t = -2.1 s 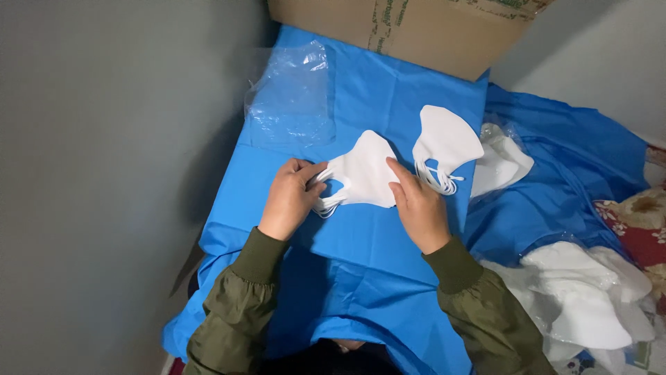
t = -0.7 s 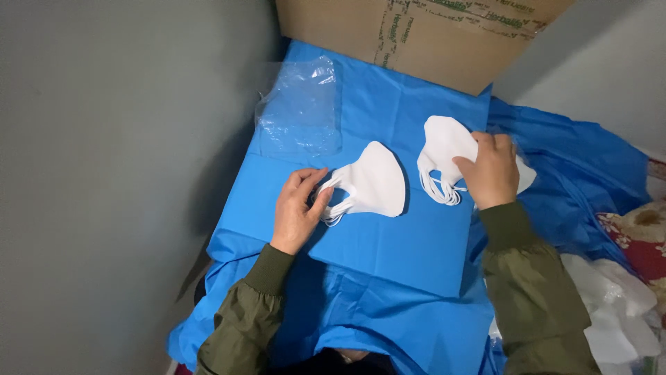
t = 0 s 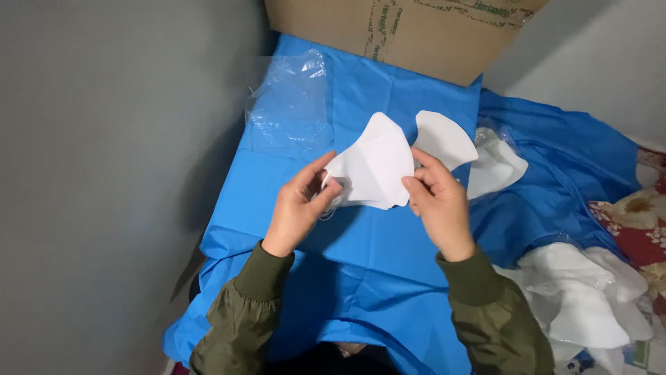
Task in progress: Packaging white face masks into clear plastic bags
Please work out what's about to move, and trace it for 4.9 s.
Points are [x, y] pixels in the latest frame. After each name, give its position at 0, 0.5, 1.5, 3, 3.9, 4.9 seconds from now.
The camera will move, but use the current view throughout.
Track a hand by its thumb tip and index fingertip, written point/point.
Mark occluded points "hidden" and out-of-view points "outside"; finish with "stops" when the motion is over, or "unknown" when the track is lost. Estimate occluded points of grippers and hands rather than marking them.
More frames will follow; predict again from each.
white face mask: [375, 164] [367, 173] [366, 175] hidden hidden hidden
white face mask: [445, 140] [445, 140] [445, 140] [376, 164] [365, 174] [365, 174]
left hand: [340, 191]/[332, 156] [325, 187]/[324, 165] [325, 183]/[317, 163] [326, 178]/[323, 151] [321, 189]/[323, 170] [323, 183]/[314, 162]
right hand: [410, 180]/[412, 153] [394, 182]/[390, 158] [448, 156]/[471, 127] [409, 183]/[414, 153] [395, 189]/[384, 173] [450, 153]/[467, 136]

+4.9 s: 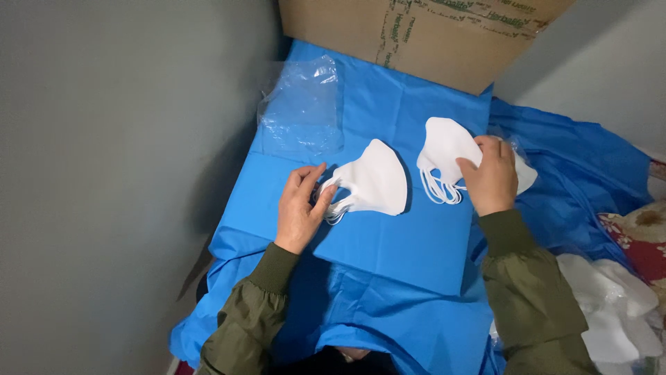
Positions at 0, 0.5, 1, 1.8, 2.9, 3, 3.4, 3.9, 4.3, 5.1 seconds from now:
white face mask: [448, 148] [431, 151] [382, 167] [373, 179] [375, 179] [375, 179] [375, 179] hidden hidden hidden
white face mask: hidden hidden [454, 149] [454, 149] [449, 148] [448, 149] [441, 151] [387, 166] [377, 177] [375, 179]
left hand: [333, 187]/[324, 165] [334, 187]/[321, 156] [336, 178]/[333, 150] [330, 191]/[334, 173] [335, 187]/[321, 163] [335, 188]/[321, 163] [341, 189]/[322, 153] [340, 178]/[339, 154] [334, 182]/[335, 165] [339, 187]/[322, 164]
right hand: [459, 159]/[477, 143] [463, 169]/[464, 152] [414, 183]/[422, 153] [402, 194]/[394, 177] [462, 159]/[478, 146] [469, 152]/[477, 149] [478, 165]/[481, 155] [422, 184]/[428, 156] [406, 186]/[403, 164] [429, 180]/[430, 161]

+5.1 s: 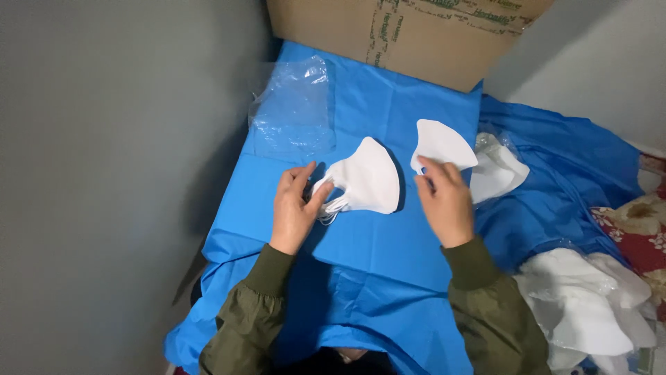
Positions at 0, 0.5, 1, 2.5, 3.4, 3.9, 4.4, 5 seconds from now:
white face mask: [443, 146] [443, 146] [435, 151] [363, 177] [366, 176] [366, 176] hidden hidden
white face mask: hidden hidden hidden [437, 153] [436, 149] [425, 157] [377, 169] [365, 177]
left hand: [330, 187]/[313, 164] [319, 184]/[310, 167] [321, 184]/[311, 167] [322, 194]/[324, 173] [323, 184]/[311, 161] [372, 197]/[333, 132] [329, 178]/[328, 158] [333, 197]/[322, 171]
right hand: [420, 178]/[421, 159] [450, 163]/[477, 138] [460, 155]/[467, 152] [398, 194]/[383, 177] [445, 159]/[464, 137] [454, 179]/[451, 169] [405, 184]/[412, 153] [394, 188]/[402, 162]

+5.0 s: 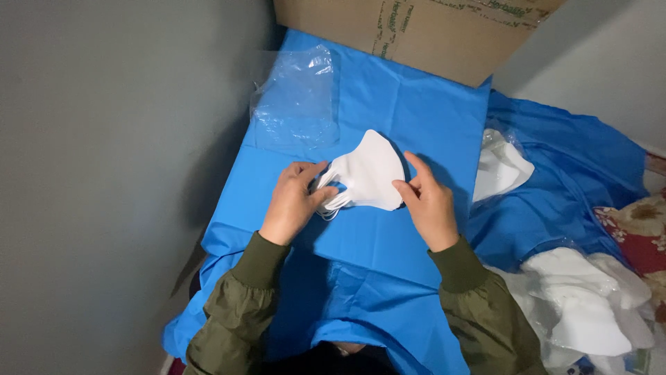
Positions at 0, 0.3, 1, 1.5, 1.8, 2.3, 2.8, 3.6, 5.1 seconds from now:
stack of white face masks: [369, 174] [371, 173] [378, 184] [372, 211] [370, 209] [364, 210] [358, 218] [342, 214] [325, 196]
clear plastic bag: [295, 97] [295, 97] [295, 97] [295, 97] [295, 97] [295, 97] [295, 97] [304, 109] [332, 132]
left hand: [336, 192]/[325, 165] [367, 159]/[340, 151] [387, 180]/[360, 163] [365, 226]/[359, 201] [370, 226]/[355, 201] [352, 239]/[344, 203] [319, 243]/[316, 213] [287, 122]/[288, 118] [314, 177]/[310, 173]
right hand: [398, 184]/[408, 157] [387, 190]/[408, 162] [387, 201]/[415, 161] [387, 222]/[405, 177] [380, 223]/[401, 180] [380, 222]/[399, 177] [383, 227]/[401, 179] [369, 221]/[372, 175] [335, 238]/[332, 178]

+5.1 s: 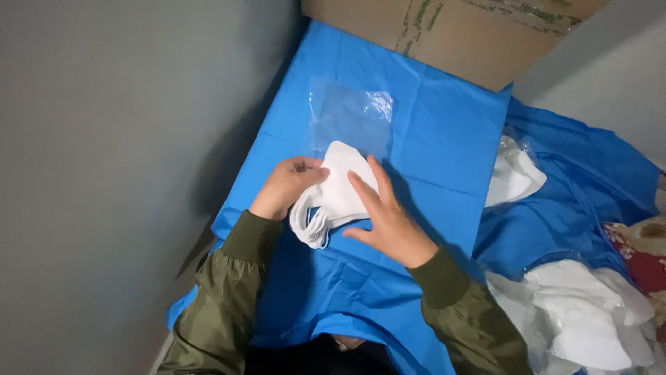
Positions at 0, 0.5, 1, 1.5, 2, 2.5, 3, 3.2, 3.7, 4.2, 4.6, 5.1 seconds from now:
stack of white face masks: [341, 190] [333, 179] [344, 156] [310, 147] [354, 153] [375, 163] stops
clear plastic bag: [351, 127] [343, 128] [335, 139] [317, 149] [356, 159] [374, 166] [374, 166] [374, 166] [374, 166] [374, 166] [373, 173] [375, 168]
left hand: [328, 171]/[324, 166] [309, 170]/[315, 181] [338, 198]/[345, 191] [335, 210]/[342, 209] [330, 213]/[340, 206] [367, 193]/[368, 169] [350, 217]/[344, 194] [338, 208]/[335, 179] [368, 197]/[380, 158] [366, 201]/[376, 180] [348, 196]/[353, 194] [350, 210]/[346, 205]
right hand: [346, 233]/[349, 173] [373, 179]/[349, 151] [345, 161]/[331, 143] [319, 161]/[287, 142] [372, 189]/[352, 160] [374, 227]/[371, 186] [366, 220]/[377, 192] [362, 243]/[363, 222] [339, 253]/[346, 219] [385, 247]/[384, 224] [410, 235]/[390, 214] [405, 202]/[401, 201]

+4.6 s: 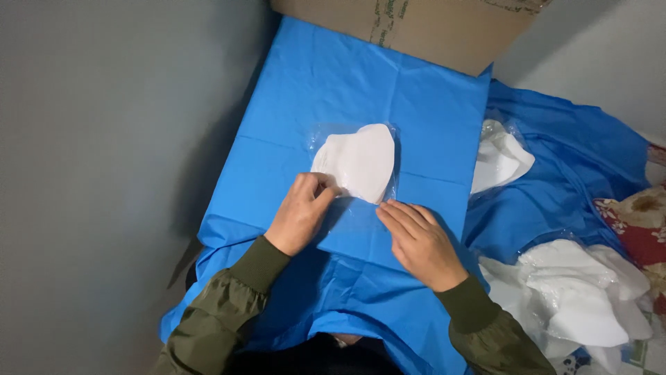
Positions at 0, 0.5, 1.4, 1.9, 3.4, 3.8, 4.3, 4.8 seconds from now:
stack of white face masks: [356, 164] [356, 165] [357, 189] [527, 224] [585, 306] stops
clear plastic bag: [354, 171] [355, 165] [354, 188] [526, 223] [585, 306] stops
clear bag of white masks: hidden hidden [513, 292] [513, 292] [500, 289] [527, 292] [419, 186] [396, 185]
left hand: [332, 195]/[337, 192] [334, 209]/[330, 205] [345, 213]/[341, 195] [390, 244]/[378, 198] [352, 231]/[359, 222] [356, 236]/[361, 225] [379, 192]/[369, 154] [380, 151]/[375, 149]
right hand: [397, 230]/[375, 211] [390, 198]/[386, 196] [386, 206]/[405, 173] [545, 251]/[560, 229] [499, 312]/[520, 304] [527, 291]/[540, 313] [418, 199]/[430, 184] [386, 211]/[400, 173]

